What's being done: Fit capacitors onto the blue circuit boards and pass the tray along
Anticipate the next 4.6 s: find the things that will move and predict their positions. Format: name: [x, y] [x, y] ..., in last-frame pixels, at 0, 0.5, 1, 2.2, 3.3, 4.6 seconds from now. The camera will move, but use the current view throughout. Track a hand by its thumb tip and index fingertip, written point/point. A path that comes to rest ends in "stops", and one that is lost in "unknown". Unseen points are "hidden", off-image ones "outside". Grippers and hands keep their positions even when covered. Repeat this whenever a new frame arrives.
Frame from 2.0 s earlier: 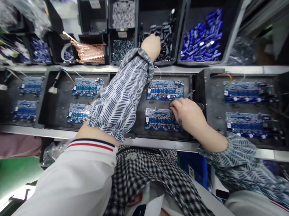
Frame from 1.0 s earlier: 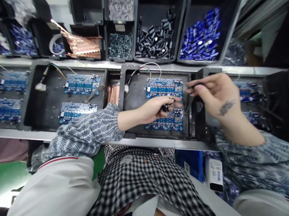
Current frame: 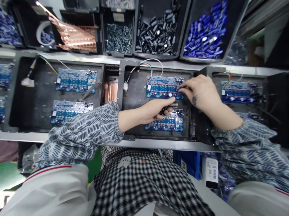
handful of black capacitors: [166, 110] [171, 110] [171, 114] [166, 114] [170, 107] [167, 129]
left hand: [176, 97]/[174, 107] [177, 104]/[177, 112] [176, 110]/[179, 112] [170, 107]/[178, 108] [174, 112]/[171, 109] [168, 132]/[173, 128]
right hand: [178, 88]/[175, 90] [180, 100]/[180, 99] [182, 96]/[179, 95] [188, 91]/[180, 90] [184, 97]/[181, 87] [184, 97]/[184, 96]

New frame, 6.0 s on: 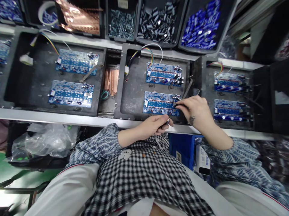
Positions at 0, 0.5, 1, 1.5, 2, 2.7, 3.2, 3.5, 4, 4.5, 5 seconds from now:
handful of black capacitors: [167, 122] [172, 123] [173, 128] [172, 123] [180, 106] [184, 108] hidden hidden hidden hidden hidden
handful of blue capacitors: hidden hidden hidden hidden hidden hidden hidden hidden [207, 37] [208, 32] [164, 117]
left hand: [174, 114]/[173, 126] [177, 120]/[170, 128] [173, 130]/[178, 126] [170, 118]/[170, 123] [173, 90]/[181, 84] [182, 87]/[187, 88] [202, 84]/[199, 90] [212, 48]/[213, 45] [210, 44]/[208, 41] [213, 36]/[207, 39] [180, 127]/[166, 127]
right hand: [177, 106]/[175, 107] [174, 125]/[171, 120] [178, 114]/[176, 113] [172, 125]/[170, 120] [183, 108]/[178, 107] [185, 110]/[184, 109] [204, 112]/[201, 111] [194, 115]/[193, 113] [190, 113]/[187, 115] [188, 114]/[184, 114] [170, 119]/[161, 115]

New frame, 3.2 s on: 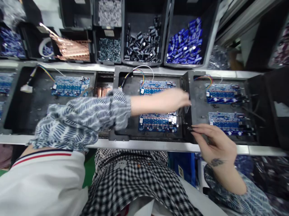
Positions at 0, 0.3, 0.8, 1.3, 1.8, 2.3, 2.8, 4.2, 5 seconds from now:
handful of blue capacitors: hidden hidden [192, 53] [187, 54] [143, 144] [128, 143] [126, 133] [144, 137] [153, 150]
left hand: [188, 102]/[185, 108] [198, 64]/[198, 60] [195, 60]/[194, 57] [191, 58]/[188, 59] [156, 159]/[147, 155] [133, 137]/[139, 137] [130, 124]/[133, 129] [148, 131]/[146, 134] [157, 142]/[154, 148]
right hand: [191, 131]/[188, 132] [184, 133]/[183, 131] [181, 131]/[179, 131] [177, 132]/[175, 132] [147, 149]/[140, 144] [141, 96]/[142, 96] [141, 98]/[143, 97] [147, 129]/[146, 121] [162, 128]/[160, 127]

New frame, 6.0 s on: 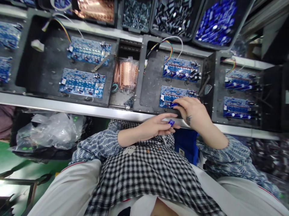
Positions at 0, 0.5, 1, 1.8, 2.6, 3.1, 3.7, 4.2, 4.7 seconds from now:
black tray with two blue circuit boards: [174, 80] [174, 80] [174, 80] [174, 83] [170, 82] [246, 93] [260, 95] outside outside
handful of blue capacitors: [171, 123] [167, 120] [165, 103] hidden hidden hidden hidden hidden hidden
left hand: [172, 125]/[177, 117] [165, 114]/[167, 118] [169, 129]/[165, 131] [144, 60]/[141, 63] [148, 51]/[139, 62] [211, 53]/[194, 67] [244, 71]/[228, 81] [262, 76]/[252, 85] outside
right hand: [175, 106]/[171, 104] [168, 121]/[165, 116] [166, 103]/[164, 103] [195, 119]/[200, 114] [200, 119]/[194, 113] outside outside [211, 126]/[213, 120] [243, 119]/[245, 115]

